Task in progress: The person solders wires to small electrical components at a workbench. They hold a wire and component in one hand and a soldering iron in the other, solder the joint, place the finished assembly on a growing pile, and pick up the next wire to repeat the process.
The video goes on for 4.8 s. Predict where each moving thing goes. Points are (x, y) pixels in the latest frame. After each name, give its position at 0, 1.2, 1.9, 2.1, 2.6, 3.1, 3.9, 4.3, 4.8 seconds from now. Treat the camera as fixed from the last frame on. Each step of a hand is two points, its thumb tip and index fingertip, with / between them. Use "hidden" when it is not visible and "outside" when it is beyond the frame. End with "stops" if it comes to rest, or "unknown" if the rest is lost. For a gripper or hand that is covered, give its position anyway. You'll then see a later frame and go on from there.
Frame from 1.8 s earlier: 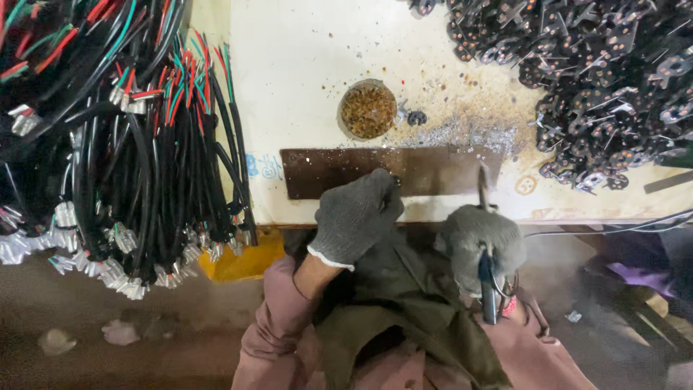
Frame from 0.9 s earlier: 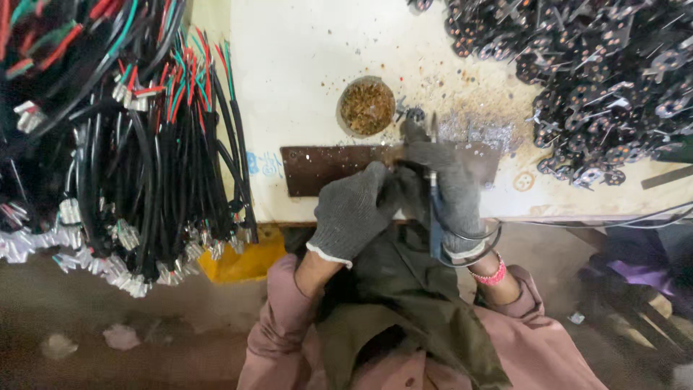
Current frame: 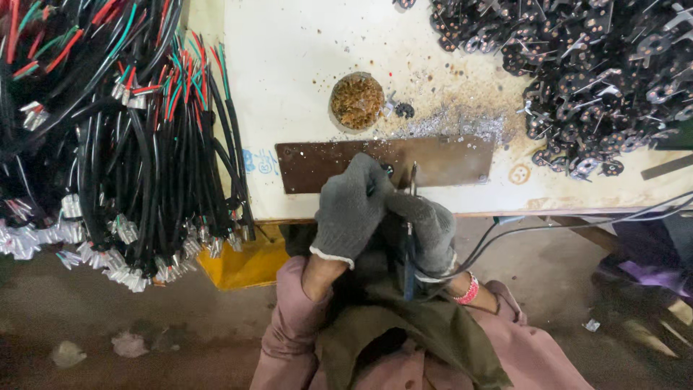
soldering iron with blue handle: (410, 233) (407, 219) (437, 202) (444, 202) (459, 211) (457, 200) (422, 205) (421, 204) (425, 196)
black cable with round component attached: (374, 186) (375, 212) (357, 200) (361, 203) (323, 177) (315, 126) (383, 180) (384, 177) (382, 172)
left hand: (384, 176)/(377, 176) (370, 212)/(374, 205) (376, 204)/(375, 193) (377, 203)/(375, 195) (338, 167)/(335, 166) (322, 112)/(319, 111) (378, 193)/(375, 182) (377, 182)/(375, 171) (377, 178)/(375, 166)
right hand: (411, 211)/(396, 201) (390, 236)/(384, 212) (390, 203)/(412, 173) (397, 199)/(421, 168) (416, 191)/(440, 176) (420, 184)/(443, 167) (395, 192)/(400, 176) (397, 187)/(400, 169) (392, 182)/(403, 164)

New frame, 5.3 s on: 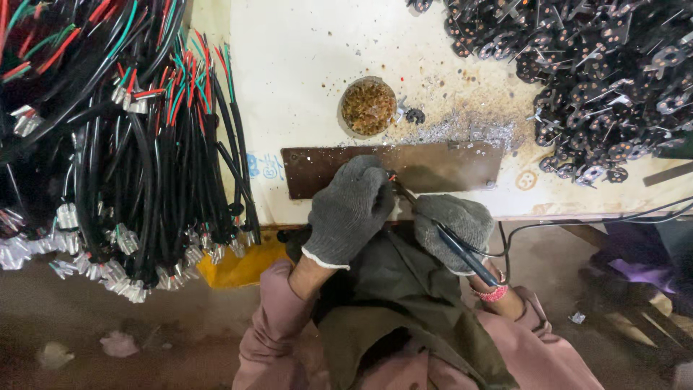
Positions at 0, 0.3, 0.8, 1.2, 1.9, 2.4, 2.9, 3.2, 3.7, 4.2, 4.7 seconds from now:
soldering iron with blue handle: (444, 232) (439, 239) (440, 233) (444, 235) (438, 236) (455, 227) (518, 220) (543, 192) (545, 177) (457, 210) (446, 197)
black cable with round component attached: (390, 181) (389, 180) (388, 178) (390, 181) (388, 180) (390, 177) (351, 185) (353, 184) stops
left hand: (387, 190)/(383, 177) (387, 194)/(384, 180) (388, 191)/(384, 181) (391, 197)/(385, 177) (388, 191)/(385, 178) (388, 190)/(383, 180) (359, 180)/(356, 179) (355, 175)/(355, 174) stops
right hand: (419, 225)/(424, 208) (416, 227)/(420, 210) (417, 227)/(421, 209) (424, 227)/(422, 210) (414, 219)/(418, 210) (430, 212)/(434, 200) (496, 170)/(514, 161) (515, 152)/(552, 145) (512, 143)/(557, 129) (431, 174)/(429, 162) (412, 177)/(442, 160)

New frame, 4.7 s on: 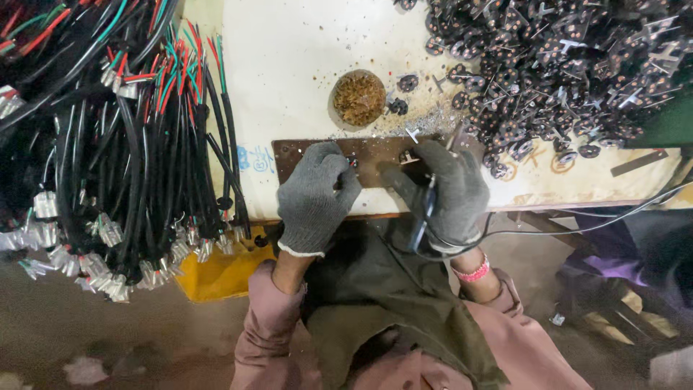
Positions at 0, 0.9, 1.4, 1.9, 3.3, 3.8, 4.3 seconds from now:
soldering iron with blue handle: (433, 190) (432, 189) (442, 195) (460, 185) (444, 177) (444, 229) (440, 241)
black cable with round component attached: (344, 175) (349, 171) (376, 181) hidden hidden hidden hidden
black cable with red and green wires: (234, 143) (234, 143) (234, 143) (234, 143) (224, 128) (392, 193) (352, 208)
left hand: (348, 169)/(345, 169) (357, 182)/(349, 172) (374, 195)/(372, 183) (405, 140)/(401, 98) (237, 162)/(227, 148) (381, 223)/(389, 206) (352, 214)/(352, 207)
right hand: (399, 171)/(428, 153) (398, 200)/(399, 159) (406, 181)/(421, 166) (418, 175)/(440, 151) (414, 158)/(428, 143) (420, 201)/(427, 188) (408, 201)/(409, 190)

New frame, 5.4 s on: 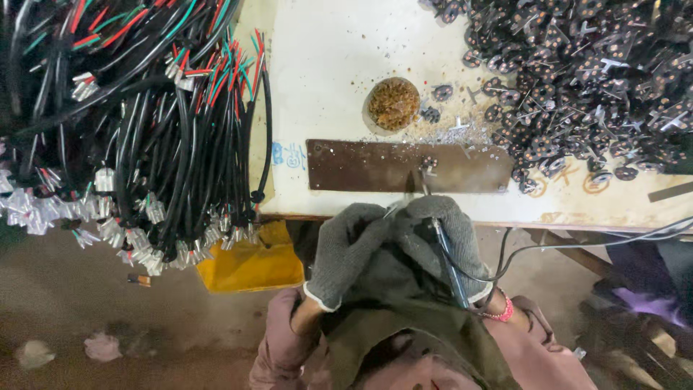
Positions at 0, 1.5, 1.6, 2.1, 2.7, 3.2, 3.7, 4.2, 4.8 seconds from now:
soldering iron with blue handle: (443, 238) (438, 205) (440, 207) (457, 237) (451, 240) (454, 236) (456, 233) (454, 233) (514, 248)
black cable with red and green wires: (384, 217) (378, 187) (385, 186) (391, 185) (393, 186) (397, 184) (396, 185) (395, 184) (385, 198)
small round black component: (429, 166) (409, 177) (406, 178) (402, 176) (402, 176) (402, 176) (402, 176) (402, 176) (396, 184)
left hand: (384, 227)/(385, 216) (376, 185)/(369, 179) (386, 190)/(379, 181) (396, 192)/(391, 182) (402, 191)/(397, 187) (402, 187)/(398, 179) (400, 193)/(399, 181) (402, 194)/(396, 181) (395, 194)/(391, 185)
right hand: (403, 236)/(410, 214) (402, 193)/(422, 174) (409, 209)/(431, 182) (434, 225)/(436, 213) (427, 232)/(432, 215) (427, 224)/(432, 212) (424, 225)/(427, 213) (429, 218)/(430, 207) (479, 210)/(483, 194)

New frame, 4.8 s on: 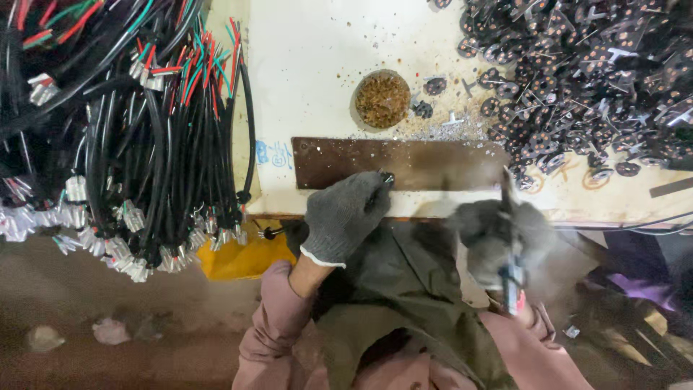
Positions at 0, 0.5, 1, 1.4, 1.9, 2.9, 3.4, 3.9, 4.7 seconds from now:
soldering iron with blue handle: (509, 244) (475, 230) (459, 215) (432, 234) (451, 224) (452, 216) (461, 218) (471, 214) (438, 219)
black cable with red and green wires: (377, 193) (382, 190) (382, 185) (380, 190) (385, 187) (372, 205) (377, 210) (343, 183) (368, 210)
small round black component: (388, 179) (394, 178) (394, 173) (397, 167) (397, 170) (376, 171) (386, 179) (337, 130) (384, 182)
left hand: (387, 189)/(383, 180) (394, 190)/(386, 183) (396, 182)/(383, 178) (395, 177)/(386, 175) (394, 181)/(388, 178) (385, 209)/(384, 198) (393, 210)/(391, 205) (359, 166)/(353, 158) (382, 210)/(380, 205)
right hand: (474, 204)/(478, 187) (444, 203)/(442, 194) (417, 194)/(429, 182) (410, 223)/(414, 208) (422, 216)/(434, 197) (413, 216)/(435, 187) (413, 204)/(439, 185) (431, 198)/(452, 186) (409, 201)/(417, 184)

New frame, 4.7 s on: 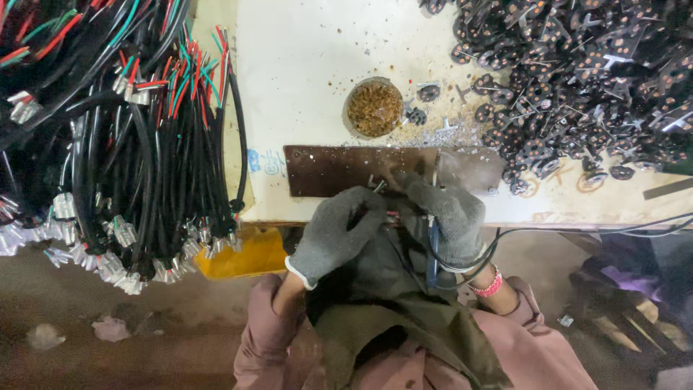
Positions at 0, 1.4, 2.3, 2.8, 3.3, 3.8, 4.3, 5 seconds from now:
soldering iron with blue handle: (433, 222) (447, 211) (438, 244) (443, 237) (447, 236) (441, 241) (442, 237) (492, 210)
black cable with red and green wires: (363, 213) (388, 183) stops
small round black component: (378, 185) (394, 175) (396, 178) (397, 180) (398, 176) hidden hidden (397, 175)
left hand: (377, 214)/(375, 208) (387, 190)/(384, 181) (390, 193)/(389, 185) (390, 188)/(388, 177) (392, 192)/(388, 177) (392, 190)/(387, 181) (393, 188)/(387, 179) (394, 189)/(391, 176)
right hand: (404, 204)/(412, 188) (410, 199)/(422, 184) (418, 229)/(422, 216) (418, 225)/(423, 212) (419, 223)/(424, 210) (416, 225)/(421, 211) (417, 225)/(423, 209) (470, 204)/(484, 180)

